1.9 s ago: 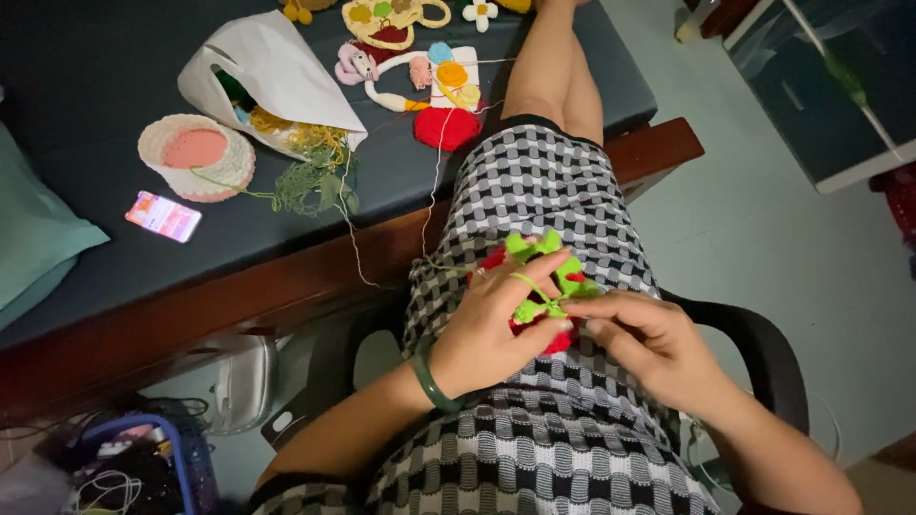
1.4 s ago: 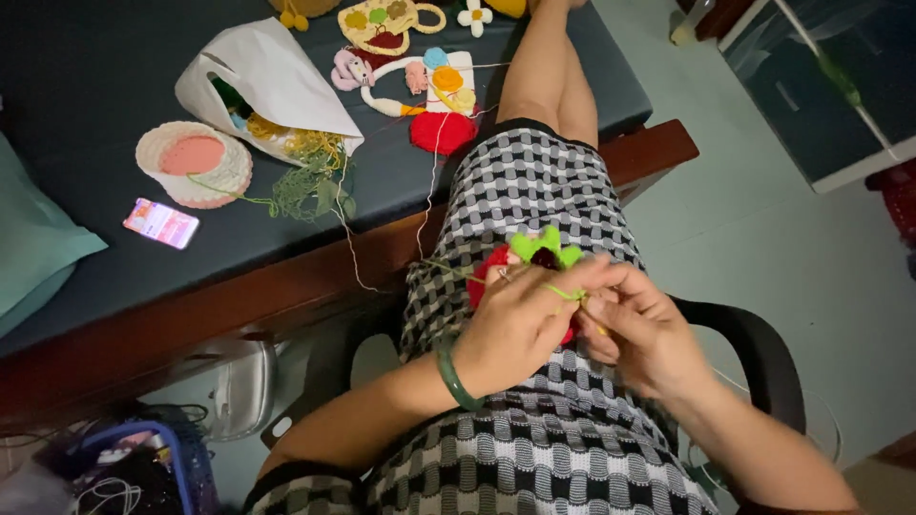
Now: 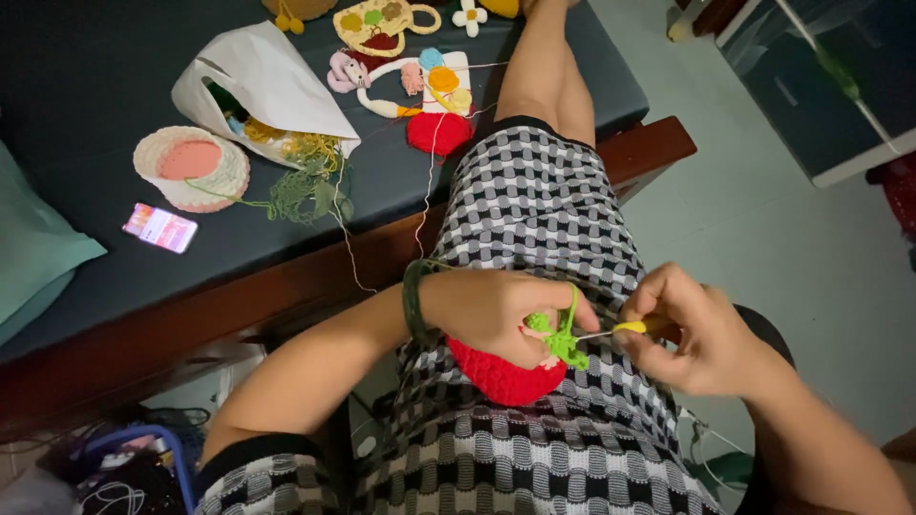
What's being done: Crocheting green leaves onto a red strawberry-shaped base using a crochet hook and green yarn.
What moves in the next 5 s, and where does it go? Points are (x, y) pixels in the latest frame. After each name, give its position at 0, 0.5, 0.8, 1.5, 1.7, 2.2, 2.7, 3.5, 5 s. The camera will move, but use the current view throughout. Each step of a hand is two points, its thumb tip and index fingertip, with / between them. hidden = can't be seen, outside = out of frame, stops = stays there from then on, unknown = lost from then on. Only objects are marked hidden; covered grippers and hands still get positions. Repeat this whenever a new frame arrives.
red crocheted strawberry with green leaves: (518, 351) (517, 347) (516, 347) (524, 334) (535, 300) (540, 288) (524, 287) (523, 286) (520, 280)
yellow-handled crochet hook: (623, 329) (609, 317) (603, 318) (597, 306) (600, 289) (591, 288) (591, 291) (590, 296) hidden
left hand: (540, 355)/(590, 335) (549, 345)/(569, 326) (546, 346)/(574, 329) (563, 317)/(562, 308) (569, 295)/(563, 288) (543, 292)/(555, 281) (537, 293)/(534, 283) (536, 296)/(533, 284) (544, 293)/(538, 265)
right hand: (625, 338)/(646, 319) (615, 326)/(618, 317) (609, 326)/(615, 320) (611, 313)/(579, 292) (610, 296)/(582, 275) (602, 299)/(576, 283) (601, 305)/(568, 291) (594, 309)/(562, 293) (584, 309)/(561, 293)

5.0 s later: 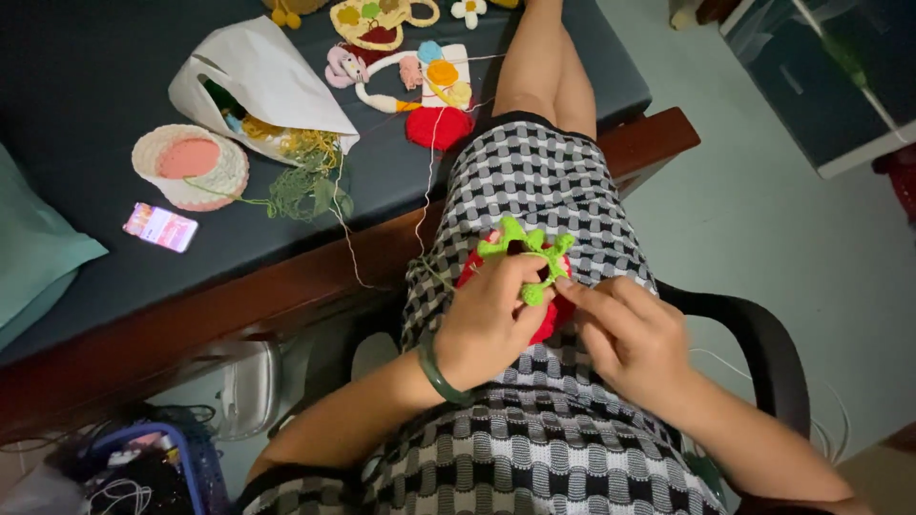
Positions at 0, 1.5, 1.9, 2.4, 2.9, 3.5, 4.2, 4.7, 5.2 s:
red crocheted strawberry with green leaves: (521, 278) (537, 311) (517, 262) (545, 309) (544, 316) (542, 324) (549, 314) (549, 306) (543, 306)
left hand: (545, 291)/(538, 263) (557, 304)/(569, 272) (553, 291)/(572, 259) (562, 303)/(573, 250) (551, 304)/(577, 245) (543, 313)/(585, 280) (555, 307)/(582, 269) (543, 306)/(560, 277) (532, 314)/(554, 291)
right hand: (586, 306)/(563, 290) (600, 308)/(576, 279) (590, 296)/(578, 280) (579, 303)/(581, 286) (600, 302)/(594, 299) (615, 321)/(616, 330) (602, 308)/(576, 284) (620, 316)/(585, 303) (606, 323)/(578, 306)

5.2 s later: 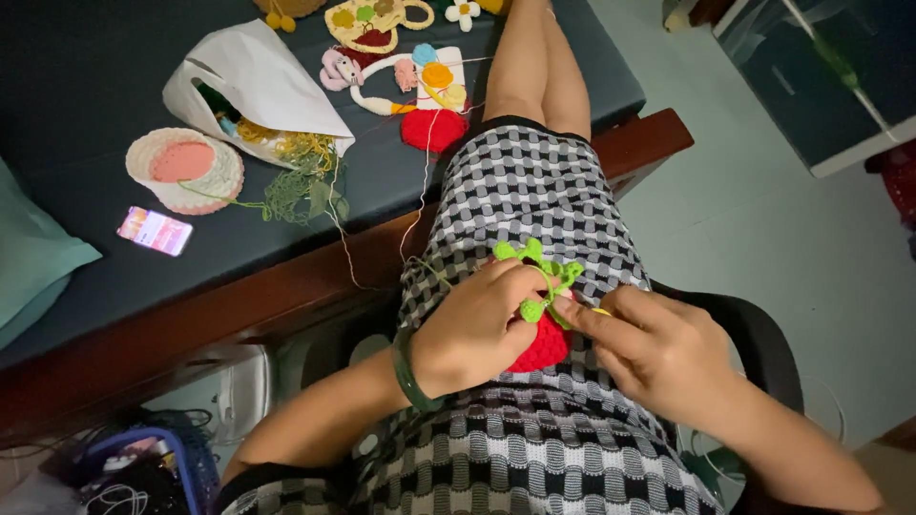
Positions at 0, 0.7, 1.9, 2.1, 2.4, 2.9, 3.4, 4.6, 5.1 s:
red crocheted strawberry with green leaves: (535, 309) (531, 312) (528, 313) (528, 312) (524, 312) (523, 311) (523, 312) (519, 306) (516, 299)
yellow-handled crochet hook: (597, 310) (577, 318) (578, 323) (573, 321) (569, 318) (569, 317) (568, 317) (552, 299) (568, 298)
left hand: (525, 317)/(547, 294) (524, 322)/(520, 324) (518, 322)/(529, 318) (516, 321)/(536, 301) (515, 312)/(527, 295) (516, 312)/(517, 303) (511, 315)/(514, 302) (517, 304)/(518, 297) (536, 300)/(522, 250)
right hand: (597, 326)/(570, 309) (593, 337)/(558, 315) (571, 348)/(553, 324) (565, 343)/(549, 314) (561, 335)/(547, 312) (562, 333)/(541, 306) (559, 332)/(540, 306) (561, 317)/(541, 302) (548, 298)/(539, 284)

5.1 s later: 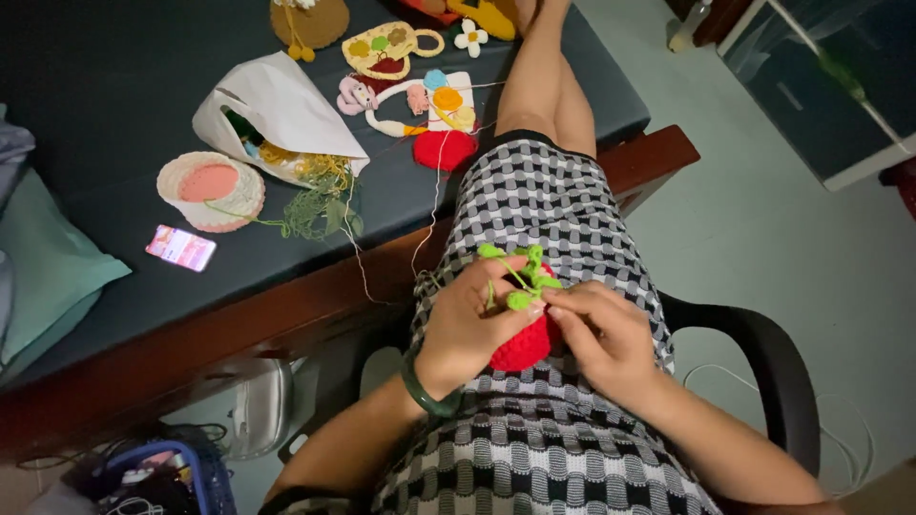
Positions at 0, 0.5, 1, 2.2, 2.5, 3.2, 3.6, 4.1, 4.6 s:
red crocheted strawberry with green leaves: (521, 310) (532, 307) (530, 316) (535, 331) (536, 340) (540, 332) (534, 332) stops
yellow-handled crochet hook: (571, 308) (587, 307) (585, 310) (575, 313) (582, 323) (582, 314) (584, 317) (589, 324) (585, 325)
left hand: (541, 311)/(526, 263) (520, 315)/(537, 267) (550, 320)/(552, 292) (541, 330)/(558, 266) (533, 339)/(568, 280) (543, 326)/(558, 270) (528, 329)/(548, 292) (521, 334)/(516, 320) (519, 334)/(546, 298)
right hand: (553, 309)/(544, 295) (586, 317)/(557, 300) (586, 327)/(560, 307) (597, 319)/(584, 316) (604, 322)/(590, 322) (591, 325)/(561, 302) (607, 331)/(563, 326) (594, 345)/(556, 325) (593, 349)/(554, 329)

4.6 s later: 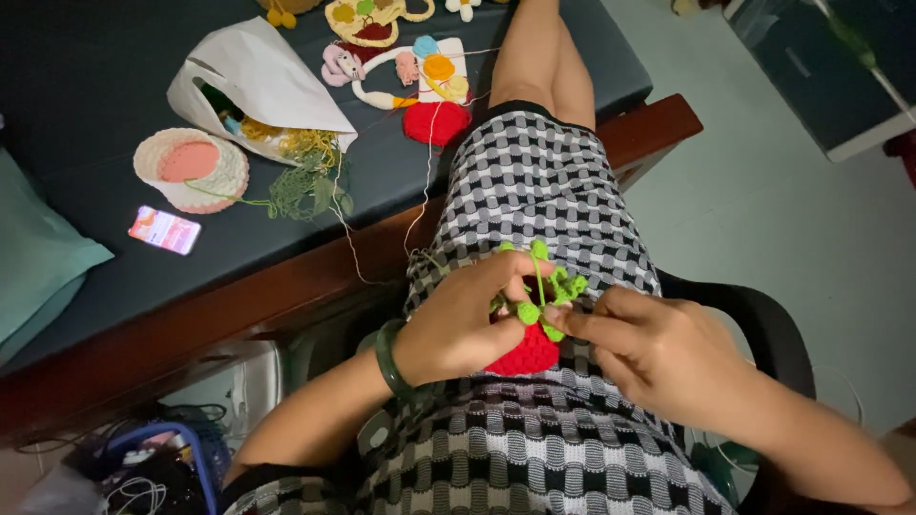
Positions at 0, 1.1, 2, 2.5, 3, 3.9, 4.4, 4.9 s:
red crocheted strawberry with green leaves: (531, 313) (529, 300) (503, 266) (495, 269) (520, 277) (514, 282) (527, 283) (529, 298)
yellow-handled crochet hook: (584, 310) hidden hidden hidden hidden hidden hidden (579, 282)
left hand: (515, 321)/(543, 282) (523, 305)/(546, 274) (526, 284)/(520, 248) (532, 280)/(532, 236) (541, 289)/(517, 214) (521, 287)/(538, 227) (542, 289)/(579, 244) (537, 296)/(544, 239)
right hand: (593, 334)/(552, 315) (582, 329)/(560, 312) (557, 303)/(545, 303) (555, 296)/(539, 298) (563, 282)/(552, 267) (584, 302)/(549, 288) (575, 292)/(548, 272) (569, 290)/(579, 258)

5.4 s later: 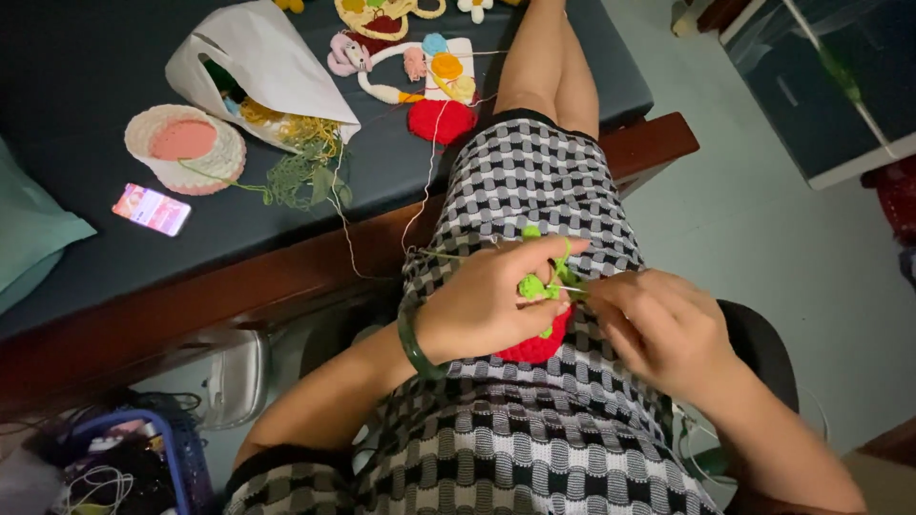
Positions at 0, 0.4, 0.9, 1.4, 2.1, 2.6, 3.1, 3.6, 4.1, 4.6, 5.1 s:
red crocheted strawberry with green leaves: (537, 306) (538, 310) (539, 304) (510, 308) (519, 298) (507, 266) (499, 273) stops
left hand: (553, 300)/(578, 238) (552, 312)/(590, 258) (552, 296)/(583, 246) (507, 248)/(548, 234) (530, 307)/(564, 226) (521, 300)/(553, 239) (522, 306)/(537, 245) (520, 303)/(537, 246) (514, 299)/(527, 245) (517, 297)/(535, 244) (521, 298)/(533, 247)
right hand: (597, 301)/(592, 290) (610, 311)/(607, 301) (592, 308)/(571, 280) (575, 300)/(545, 286) (583, 303)/(551, 289) (601, 309)/(561, 298) (584, 320)/(553, 316) (582, 324)/(550, 317) (568, 323)/(538, 315) (567, 325)/(541, 314) (562, 318)/(544, 315)

